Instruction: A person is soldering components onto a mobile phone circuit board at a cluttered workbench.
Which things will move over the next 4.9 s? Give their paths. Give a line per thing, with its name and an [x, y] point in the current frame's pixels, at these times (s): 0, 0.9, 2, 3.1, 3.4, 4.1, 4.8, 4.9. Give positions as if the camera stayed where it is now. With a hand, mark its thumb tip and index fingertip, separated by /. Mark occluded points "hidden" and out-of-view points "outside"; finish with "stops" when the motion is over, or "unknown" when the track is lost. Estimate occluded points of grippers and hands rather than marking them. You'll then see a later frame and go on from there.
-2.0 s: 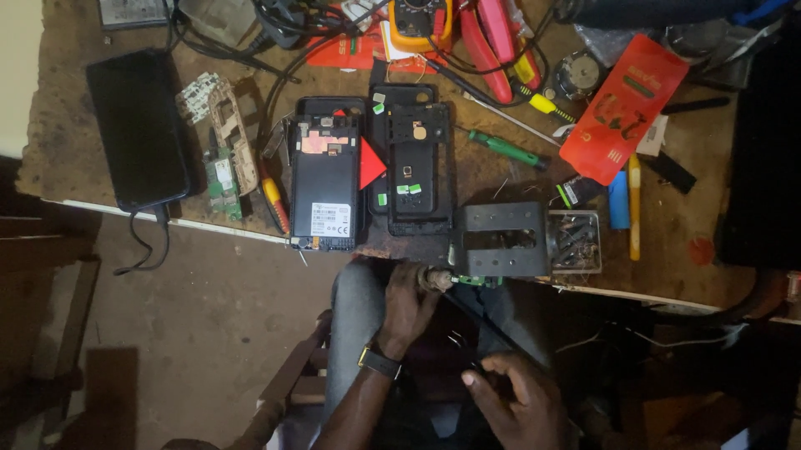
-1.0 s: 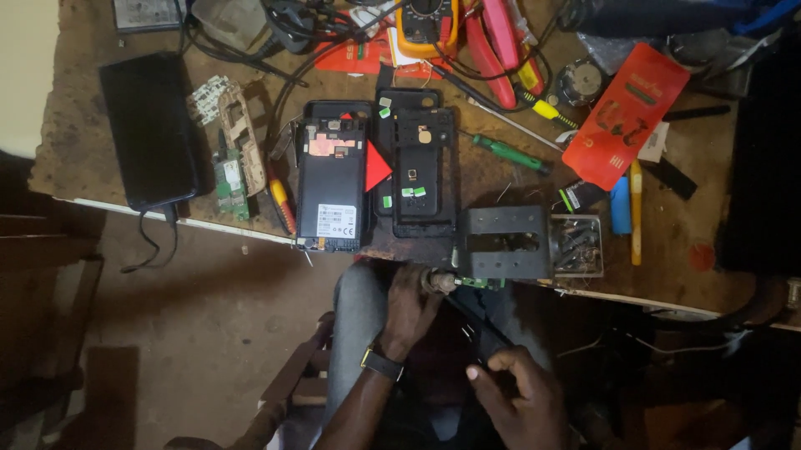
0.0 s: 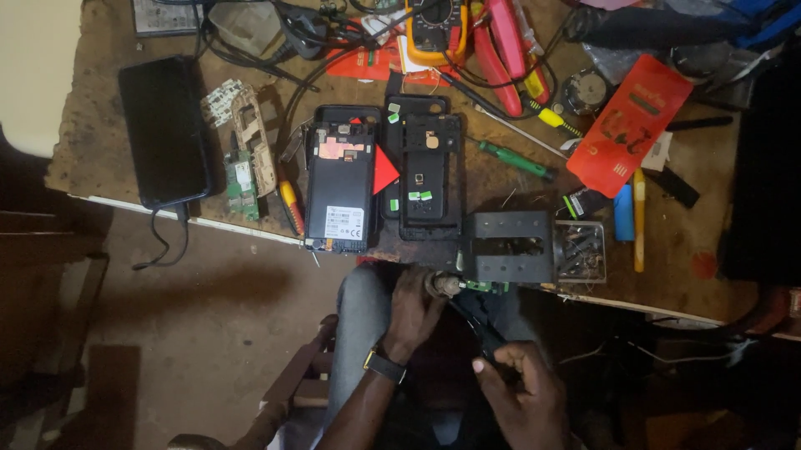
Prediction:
black tweezers: [484, 349] [484, 340] [480, 335] [477, 329] [475, 328] stops
right hand: [482, 367]/[496, 362] [480, 356]/[491, 349] [472, 351]/[489, 352] [468, 344]/[485, 344] [465, 343]/[484, 347] stops

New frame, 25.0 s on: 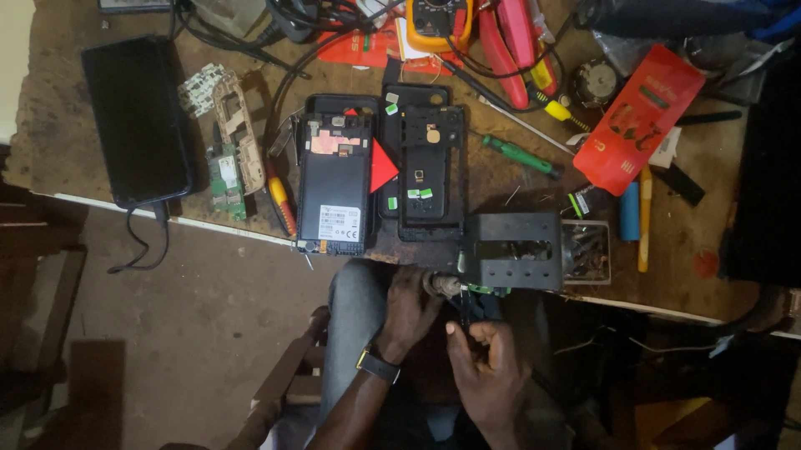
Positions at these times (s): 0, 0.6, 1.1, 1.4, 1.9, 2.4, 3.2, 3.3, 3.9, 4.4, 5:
black tweezers: [466, 320] [466, 320] [467, 323] [469, 326] [464, 322] [465, 320] [457, 346] [453, 352] [426, 371] [425, 382] [429, 370]
right hand: [453, 332]/[471, 338] [453, 333]/[470, 339] [453, 337]/[473, 338] [456, 340]/[474, 342] [454, 335]/[474, 337] [452, 333]/[472, 337] [447, 358]/[464, 356] [443, 365]/[459, 358] [424, 384]/[435, 372] [418, 393]/[428, 382] [422, 384]/[434, 377]

